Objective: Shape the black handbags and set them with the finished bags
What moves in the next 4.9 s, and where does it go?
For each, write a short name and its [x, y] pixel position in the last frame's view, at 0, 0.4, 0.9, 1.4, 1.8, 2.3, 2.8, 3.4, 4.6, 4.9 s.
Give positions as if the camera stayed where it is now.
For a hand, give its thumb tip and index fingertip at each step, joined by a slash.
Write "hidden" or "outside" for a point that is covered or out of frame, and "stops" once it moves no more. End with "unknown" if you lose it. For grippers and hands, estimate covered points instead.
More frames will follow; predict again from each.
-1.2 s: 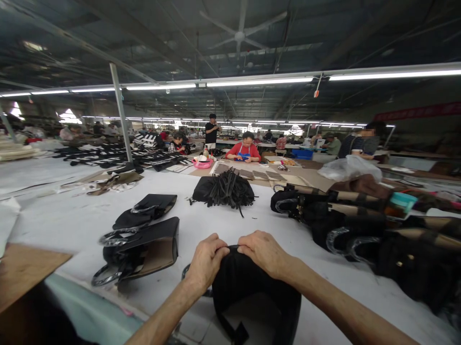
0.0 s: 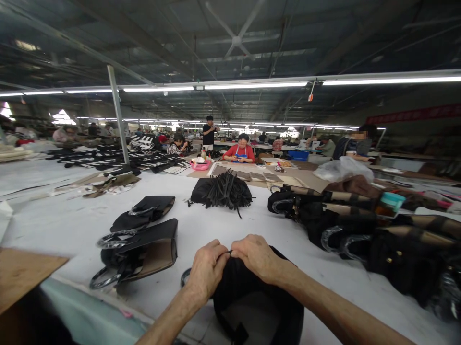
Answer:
black handbag with wrapped handles: [256, 294] [258, 286] [258, 283] [265, 290] [269, 295] [274, 299] [277, 301] [271, 298] [254, 291] [257, 292]
left hand: [227, 252]/[229, 266] [225, 248]/[226, 265] [241, 259]/[234, 263] [242, 265]/[234, 273] [243, 264]/[237, 280] [239, 282]/[247, 281] [243, 281]/[248, 286] [232, 284]/[241, 270] [219, 263]/[222, 258] [222, 264]/[228, 261]
right hand: [234, 252]/[239, 262] [266, 249]/[271, 255] [274, 265]/[278, 260] [281, 266]/[291, 271] [284, 276]/[293, 281] [285, 272]/[293, 280] [288, 273]/[296, 281] [281, 271]/[290, 272] [260, 252]/[251, 251] [261, 253]/[252, 253]

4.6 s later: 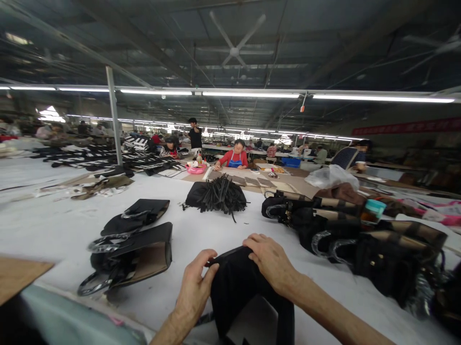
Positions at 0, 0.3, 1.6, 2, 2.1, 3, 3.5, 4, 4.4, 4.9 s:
left hand: [216, 264]/[218, 260] [218, 265]/[224, 263] [222, 264]/[229, 266] [222, 264]/[228, 267] [220, 260]/[227, 264] [226, 268]/[232, 265] [229, 261]/[234, 263] [226, 257]/[231, 260] [225, 258]/[229, 258] [225, 261]/[227, 263]
right hand: [255, 254]/[246, 254] [255, 255]/[247, 255] [248, 248]/[246, 254] [248, 249]/[246, 254] [246, 249]/[246, 255] [246, 249]/[246, 255] [245, 249]/[246, 256] [244, 249]/[247, 255] [238, 250]/[238, 257] [239, 251]/[237, 258]

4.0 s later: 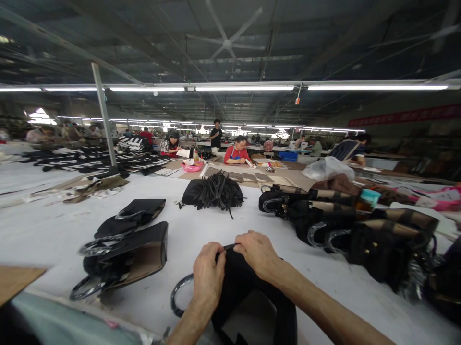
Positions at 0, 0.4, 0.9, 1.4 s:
right hand: [238, 246]/[241, 252] [232, 247]/[232, 254] [233, 248]/[231, 255] [228, 255]/[227, 262]

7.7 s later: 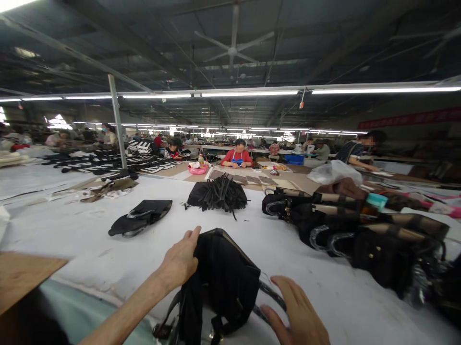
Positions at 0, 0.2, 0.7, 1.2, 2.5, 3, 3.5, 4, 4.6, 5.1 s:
black handbag with wrapped handles: [220, 283] [220, 282] [226, 283] [233, 279] [237, 280] [236, 277] [234, 276] [224, 276] [229, 273] [239, 275]
left hand: [188, 262]/[201, 230] [189, 258]/[213, 232] [210, 246]/[213, 246] [222, 255]/[228, 243] [221, 243]/[225, 245] [222, 243]/[226, 245] [227, 245]/[226, 242] [211, 254]/[220, 247] [218, 246]/[218, 246] [217, 243]/[217, 244]

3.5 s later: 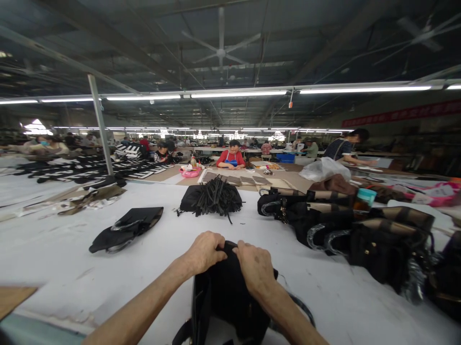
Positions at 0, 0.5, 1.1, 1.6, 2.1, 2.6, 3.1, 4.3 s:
black handbag with wrapped handles: [230, 292] [220, 294] [225, 290] [236, 291] [239, 293] [240, 295] [236, 295] [216, 304]
left hand: [222, 257]/[220, 253] [203, 270]/[214, 260] [212, 260]/[211, 260] [211, 256]/[210, 257] [213, 253]/[217, 251] [222, 256]/[226, 259] [219, 253]/[216, 263] [177, 295]/[193, 285]
right hand: [238, 249]/[241, 255] [236, 253]/[241, 259] [238, 250]/[243, 256] [245, 253]/[250, 259] [247, 257]/[251, 262] [240, 251]/[243, 260] [237, 250]/[241, 261] [249, 262]/[254, 270]

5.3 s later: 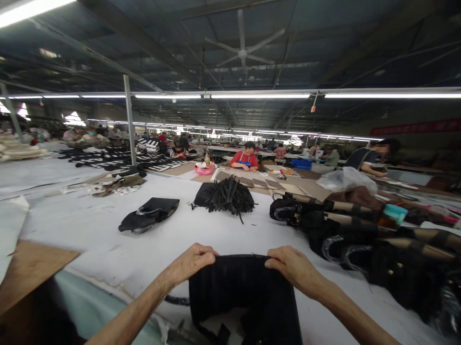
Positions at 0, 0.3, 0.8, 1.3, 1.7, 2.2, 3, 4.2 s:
left hand: [217, 257]/[218, 269] [216, 253]/[216, 266] [218, 253]/[216, 265] [219, 257]/[219, 265] [222, 258]/[221, 266] [222, 260]/[220, 273] [220, 262]/[231, 259] [241, 259]/[237, 270]
right hand: [269, 260]/[281, 272] [266, 256]/[279, 269] [266, 256]/[279, 267] [265, 256]/[278, 268] [265, 257]/[276, 268] [269, 257]/[267, 260] [272, 264]/[261, 261] [254, 258]/[260, 265]

